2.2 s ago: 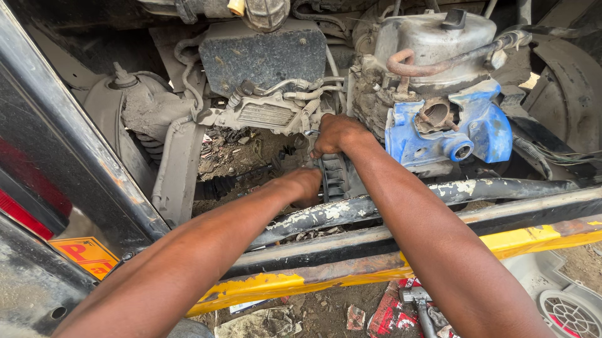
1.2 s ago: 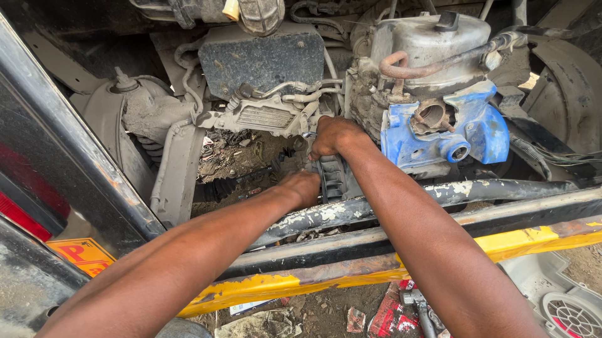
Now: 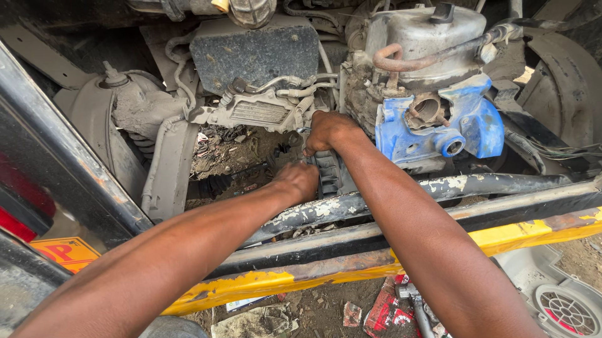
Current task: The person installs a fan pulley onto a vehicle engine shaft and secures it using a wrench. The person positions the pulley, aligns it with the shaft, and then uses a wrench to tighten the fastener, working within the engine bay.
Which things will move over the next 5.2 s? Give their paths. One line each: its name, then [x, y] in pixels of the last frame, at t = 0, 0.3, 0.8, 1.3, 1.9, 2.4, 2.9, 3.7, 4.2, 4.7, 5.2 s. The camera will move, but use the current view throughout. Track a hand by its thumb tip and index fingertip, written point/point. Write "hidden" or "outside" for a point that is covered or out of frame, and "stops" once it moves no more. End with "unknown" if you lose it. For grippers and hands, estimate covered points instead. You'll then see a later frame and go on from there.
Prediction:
silver ring wrench: [304, 139] [305, 138] [305, 137] [306, 137] [303, 124] [289, 143] [281, 155] [272, 151] [273, 171] [281, 152] [272, 160]
finned fan pulley: [326, 173] [326, 174] [327, 172] [326, 171] [286, 174] stops
left hand: [303, 187]/[301, 183] [304, 194]/[298, 176] [304, 197]/[298, 184] [306, 198]/[299, 190] [294, 196]/[302, 193] [290, 197]/[292, 198] [289, 199]/[302, 194] [296, 198]/[299, 208] [297, 192]/[299, 194] [294, 201]/[306, 197] [295, 202]/[302, 202]
right hand: [308, 156]/[322, 134] [307, 156]/[323, 134] [308, 156]/[323, 135] [316, 140]/[321, 126] [292, 81]/[283, 103] [285, 120]/[282, 120] [273, 133]/[276, 142] [273, 160]/[268, 148] [276, 185]/[278, 179] [273, 142]/[279, 133] [277, 180]/[276, 178]

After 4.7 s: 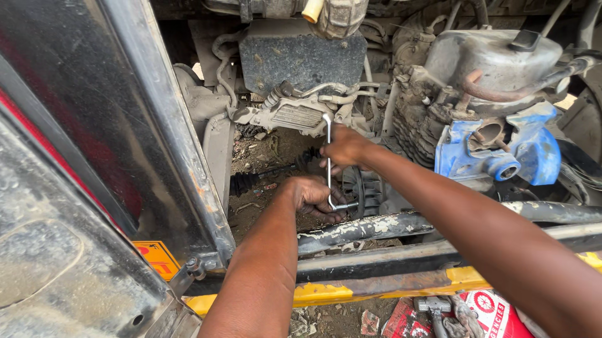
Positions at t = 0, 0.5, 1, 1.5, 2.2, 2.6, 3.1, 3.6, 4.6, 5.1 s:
silver ring wrench: [329, 161] [331, 172] [337, 182] [322, 159] [326, 130] [316, 134] [342, 176] [333, 201] [333, 204] [327, 197]
long silver bolt: [345, 207] [345, 209] [343, 208] [346, 209] [340, 183] [341, 181] [341, 181] [340, 181] hidden hidden
left hand: [335, 210]/[346, 207] [334, 211]/[341, 211] [332, 217]/[331, 207] [335, 210]/[333, 210] [324, 172]/[323, 175] [329, 175]/[331, 177] [324, 179]/[327, 176] [332, 182]/[333, 180] [341, 183]/[335, 180] [328, 183]/[326, 178]
right hand: [323, 151]/[327, 141] [335, 192]/[334, 190] [335, 193]/[341, 189] [317, 165]/[308, 151] [323, 123]/[319, 109] [314, 122]/[314, 103] [351, 185]/[340, 189] [343, 168]/[336, 162] [341, 183]/[334, 174] [343, 187]/[334, 174]

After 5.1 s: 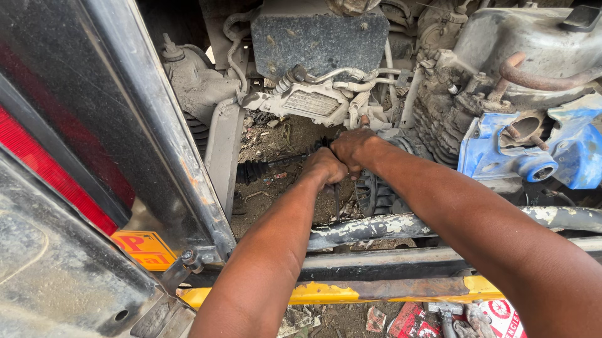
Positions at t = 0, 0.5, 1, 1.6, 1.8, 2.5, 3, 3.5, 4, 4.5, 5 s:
silver ring wrench: [337, 190] [332, 194] [327, 195] [316, 193] [316, 198] [323, 175] [328, 158] [332, 154] [337, 150] [337, 153] [340, 156]
long silver bolt: hidden hidden [341, 175] hidden hidden hidden hidden hidden hidden [353, 171] [355, 175]
left hand: [338, 175]/[337, 170] [339, 177]/[335, 173] [331, 172]/[327, 173] [343, 174]/[341, 174] [340, 175]/[333, 172] [342, 172]/[345, 179] [339, 177]/[340, 178] [340, 171]/[342, 173] [350, 165]/[338, 159] [345, 167]/[344, 177] [350, 178]/[349, 178]
right hand: [355, 181]/[346, 167] [355, 177]/[348, 167] [357, 172]/[351, 164] [353, 185]/[348, 162] [349, 173]/[341, 156] [347, 180]/[335, 163] [348, 180]/[323, 153] [351, 182]/[324, 153] [350, 171]/[330, 146] [356, 177]/[347, 161] [363, 184]/[346, 156]

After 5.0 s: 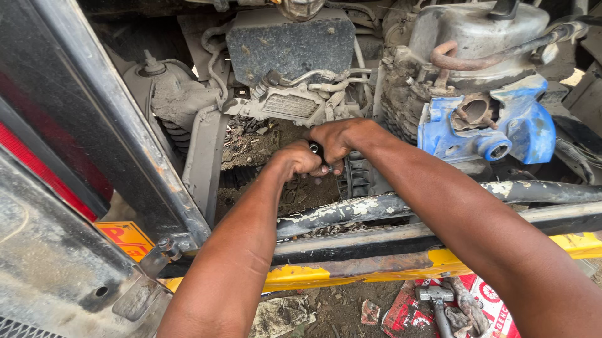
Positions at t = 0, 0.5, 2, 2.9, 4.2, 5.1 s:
silver ring wrench: [315, 151] [312, 148] [290, 163] [312, 95] [308, 135] [308, 108]
left hand: [326, 171]/[326, 172] [326, 172]/[321, 169] [286, 112]/[284, 117] [307, 157]/[310, 163] [321, 166]/[324, 173] [316, 155]/[323, 153]
right hand: [335, 175]/[320, 150] [324, 173]/[308, 150] [322, 140]/[305, 120] [308, 82]/[308, 87] [319, 154]/[312, 149] [320, 144]/[306, 116]

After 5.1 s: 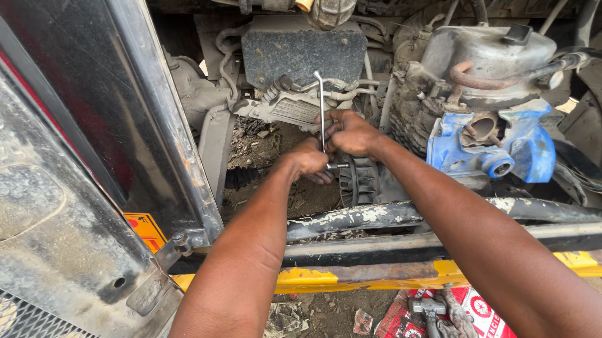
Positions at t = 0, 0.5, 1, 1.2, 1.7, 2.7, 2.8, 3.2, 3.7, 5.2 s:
silver ring wrench: [322, 115] [320, 119] [320, 121] [322, 121] [323, 121] [323, 120] [323, 121] [326, 135] [332, 162] [313, 117]
left hand: [326, 161]/[332, 159] [325, 164]/[327, 163] [327, 142]/[324, 123] [336, 125]/[332, 118] [348, 102]/[326, 92] [353, 98]/[331, 89] [353, 96]/[333, 90] [341, 137]/[331, 108] [328, 186]/[336, 162] [324, 153]/[328, 159]
right hand: [332, 150]/[318, 122] [344, 180]/[339, 163] [332, 177]/[343, 170] [333, 176]/[340, 167] [356, 181]/[355, 176] [368, 192]/[375, 180] [367, 193]/[375, 179] [369, 198]/[376, 183] [368, 202]/[363, 177] [357, 144]/[355, 134]

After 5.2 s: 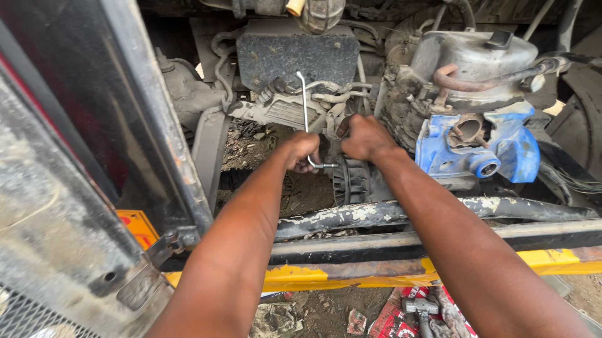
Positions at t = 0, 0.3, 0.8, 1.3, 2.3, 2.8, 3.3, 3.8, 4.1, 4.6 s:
silver ring wrench: [306, 118] [307, 124] [305, 122] [306, 126] [308, 125] [307, 126] [316, 126] [317, 121] stops
left hand: [316, 154]/[320, 160] [321, 162]/[326, 167] [317, 158]/[322, 163] [320, 165]/[324, 167] [324, 165]/[325, 163] [320, 160]/[322, 157] [325, 164]/[329, 156] [325, 168]/[326, 167] [323, 163]/[326, 163] [327, 162]/[328, 164]
right hand: [348, 145]/[347, 136] [348, 144]/[343, 137] [347, 142]/[349, 133] [301, 118]/[305, 105] [304, 137]/[309, 120] [321, 146]/[315, 139] [314, 131]/[313, 125] [312, 124]/[315, 112] [310, 118]/[316, 103] [312, 116]/[323, 101]

